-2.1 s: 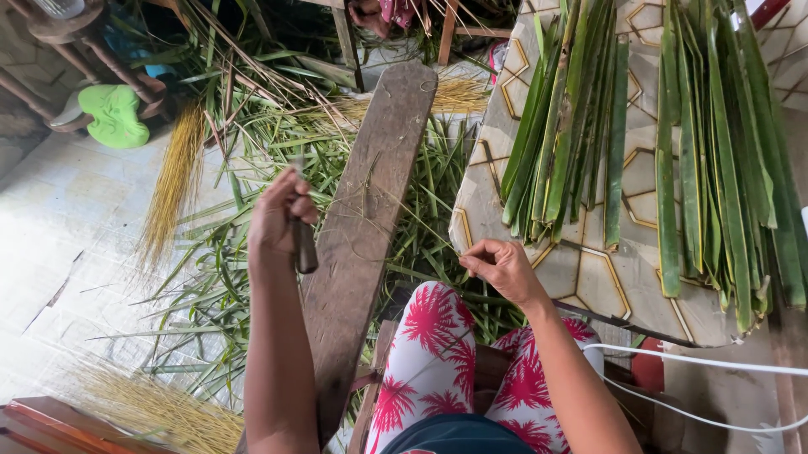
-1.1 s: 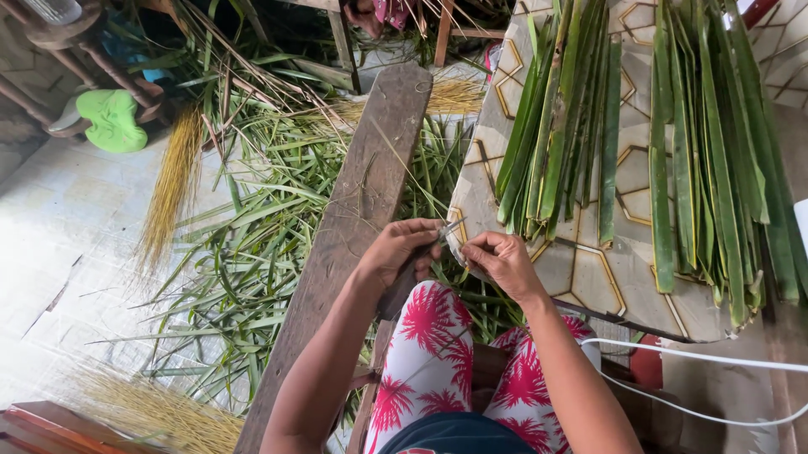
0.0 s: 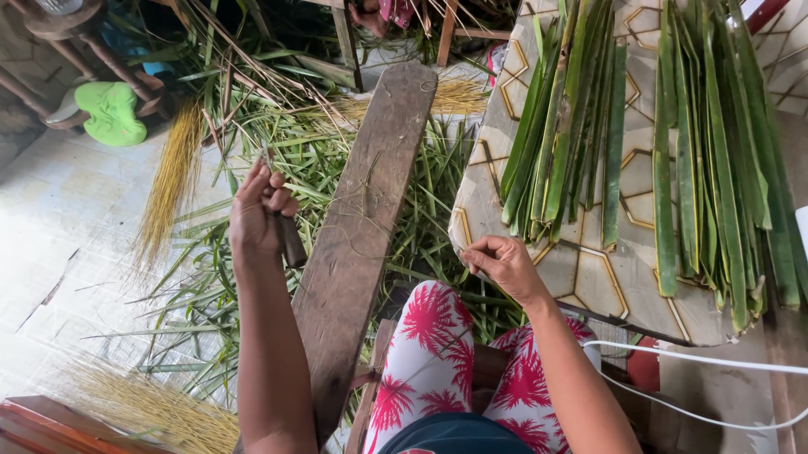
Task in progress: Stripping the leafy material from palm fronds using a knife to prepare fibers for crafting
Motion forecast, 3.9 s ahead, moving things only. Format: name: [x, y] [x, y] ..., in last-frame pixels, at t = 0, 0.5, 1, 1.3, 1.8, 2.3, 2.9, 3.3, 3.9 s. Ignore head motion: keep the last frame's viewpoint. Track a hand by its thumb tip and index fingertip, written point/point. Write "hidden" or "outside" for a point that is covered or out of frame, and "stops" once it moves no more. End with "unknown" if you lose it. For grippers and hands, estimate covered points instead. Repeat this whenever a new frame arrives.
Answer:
small knife with dark handle: [280, 209] [429, 266] [409, 251] [380, 234] [306, 216] [404, 253] [405, 248] [343, 217] [434, 264]
thin yellow-green palm midrib: [366, 185] [413, 148] [391, 152] [372, 159] [363, 189] [400, 149] [387, 150] [368, 175] [413, 137]
left hand: [268, 169]/[269, 153] [446, 242]/[455, 231] [423, 220]/[427, 212] [389, 199]/[393, 189] [301, 173]/[304, 161] [422, 218]/[431, 207] [419, 214]/[425, 204] [342, 174]/[346, 160] [448, 240]/[456, 229]
right hand: [460, 254]/[461, 260] [467, 244]/[467, 248] [463, 250]/[465, 258] [461, 254]/[464, 260] [461, 258]/[462, 258] [465, 247]/[466, 248] [463, 249]/[464, 250] [460, 256]/[461, 253] [464, 245]/[466, 241]

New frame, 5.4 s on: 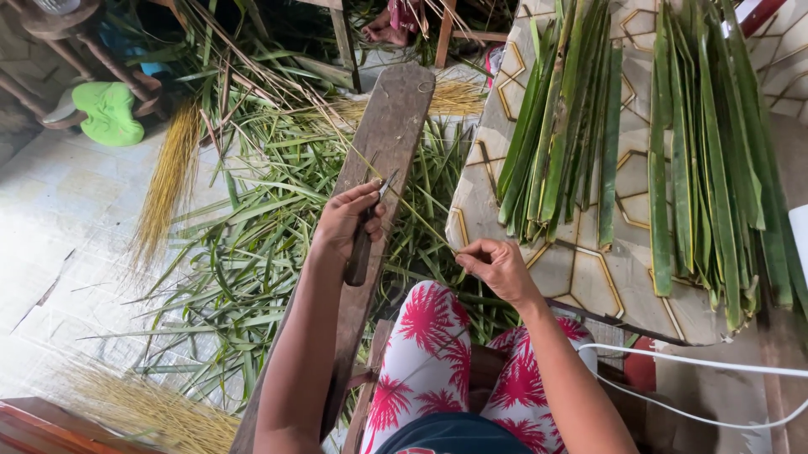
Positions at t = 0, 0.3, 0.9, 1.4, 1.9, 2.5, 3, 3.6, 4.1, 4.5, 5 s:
small knife with dark handle: [370, 223] [367, 223] [306, 209] [433, 264] [423, 256] [376, 230] [302, 207] [422, 263] [388, 239] [355, 227] [380, 236]
thin yellow-green palm midrib: [366, 164] [365, 163] [376, 166] [411, 142] [405, 145] [371, 158] [378, 168] [397, 151] [383, 157] [361, 171] [393, 151]
left hand: [373, 193]/[377, 183] [372, 192]/[376, 182] [299, 173]/[300, 156] [447, 238]/[452, 227] [435, 226]/[440, 217] [377, 193]/[382, 180] [285, 174]/[286, 158] [441, 239]/[448, 229] [402, 207]/[406, 198] [362, 192]/[366, 181] [389, 201]/[394, 184]
right hand: [454, 259]/[456, 255] [454, 259]/[455, 257] [456, 256]/[456, 255] [465, 243]/[463, 246] [462, 244]/[462, 251] [458, 255]/[456, 259] [457, 255]/[457, 254] [462, 248]/[461, 248] [459, 252]/[459, 257] [457, 258]/[456, 258] [459, 250]/[462, 244]

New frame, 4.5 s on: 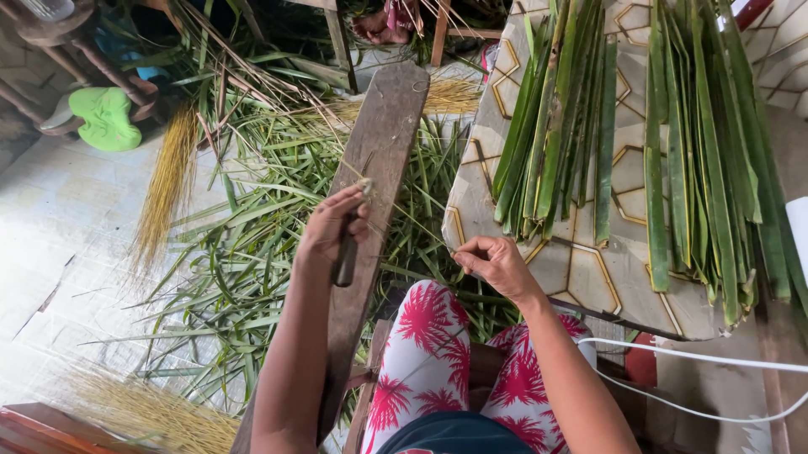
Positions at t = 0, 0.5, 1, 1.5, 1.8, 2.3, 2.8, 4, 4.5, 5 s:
small knife with dark handle: [351, 228] [376, 237] [418, 261] [374, 234] [345, 221] [375, 237] [389, 239] [425, 264] [404, 248] [353, 223]
thin yellow-green palm midrib: [356, 173] [388, 152] [388, 151] [360, 167] [364, 185] [394, 152] [378, 162] [394, 148] [379, 152] [358, 170]
left hand: [358, 194]/[362, 183] [385, 203]/[390, 185] [435, 234]/[441, 226] [381, 202]/[386, 192] [341, 187]/[344, 177] [384, 204]/[393, 190] [395, 205]/[401, 193] [443, 241]/[449, 235] [414, 218]/[419, 211] [359, 190]/[363, 180]

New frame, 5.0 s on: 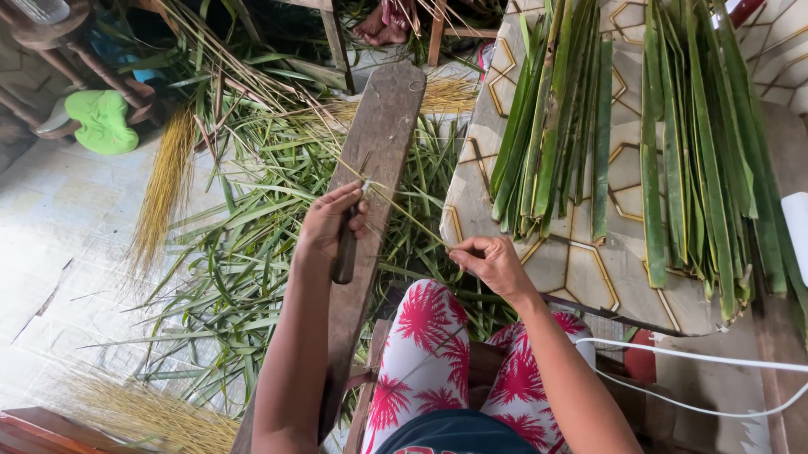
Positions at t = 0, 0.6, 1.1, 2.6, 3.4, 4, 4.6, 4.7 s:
small knife with dark handle: [350, 224] [391, 248] [431, 268] [350, 232] [411, 259] [339, 220] [422, 267] [424, 268]
thin yellow-green palm midrib: [353, 172] [396, 149] [392, 147] [377, 156] [379, 148] [351, 179] [381, 148] [382, 147]
left hand: [356, 191]/[359, 181] [403, 211]/[410, 202] [447, 240]/[450, 232] [354, 194]/[360, 181] [429, 230]/[433, 225] [334, 184]/[336, 173] [437, 242]/[443, 232] [438, 244]/[444, 235]

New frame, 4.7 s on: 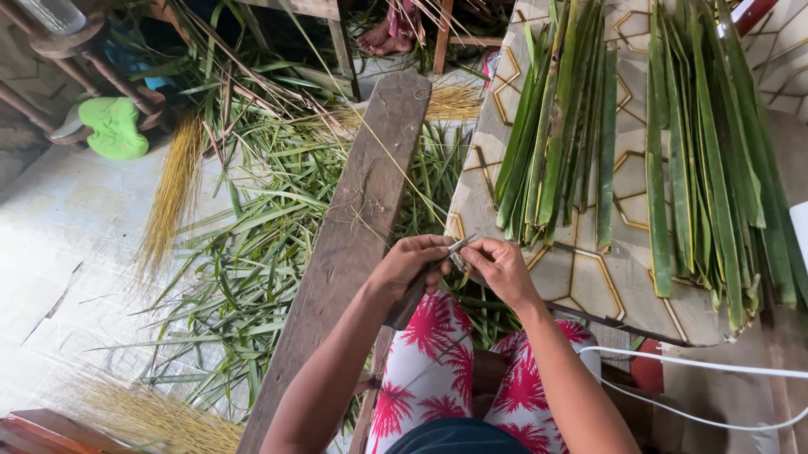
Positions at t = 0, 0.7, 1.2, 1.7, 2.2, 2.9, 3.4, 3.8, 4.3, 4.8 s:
small knife with dark handle: [428, 272] [362, 233] [291, 215] [423, 269] [382, 240] [401, 249] [389, 248] [379, 238] [407, 234] [410, 236]
thin yellow-green palm midrib: [388, 153] [355, 170] [367, 178] [383, 158] [366, 169] [405, 149] [413, 149] [403, 150] [456, 119] [381, 120]
left hand: [442, 250]/[448, 241] [364, 198]/[368, 188] [272, 177]/[274, 161] [438, 244]/[444, 234] [382, 206]/[387, 194] [404, 232]/[394, 198] [402, 235]/[410, 208] [384, 223]/[394, 183] [412, 224]/[413, 189] [420, 234]/[420, 187]
right hand: [458, 252]/[459, 264] [455, 260]/[452, 266] [454, 263]/[452, 263] [454, 254]/[455, 252] [452, 262]/[453, 257] [456, 250]/[453, 261] [460, 253]/[455, 254] [458, 252]/[454, 255] [441, 206]/[442, 194] [423, 227]/[429, 219]

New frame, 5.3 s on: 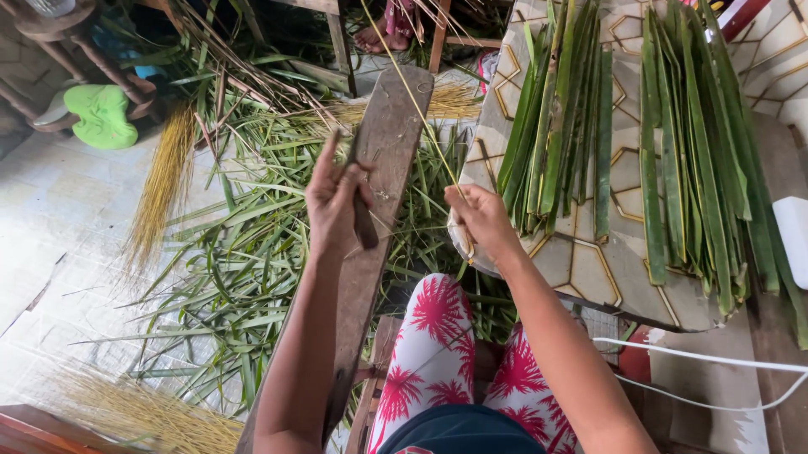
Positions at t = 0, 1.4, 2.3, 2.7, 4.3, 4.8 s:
small knife with dark handle: [356, 192] [417, 250] [444, 240] [454, 230] [415, 251] [410, 248]
thin yellow-green palm midrib: [413, 101] [556, 115] [636, 222] [639, 241] hidden hidden
left hand: [356, 168]/[336, 131] [434, 221]/[430, 224] [470, 240]/[474, 239] [481, 230]/[484, 230] [437, 241]/[439, 236] [414, 223]/[422, 225]
right hand: [447, 197]/[446, 193] [451, 237]/[446, 223] [796, 264]/[777, 249] [596, 244]/[581, 226] unknown

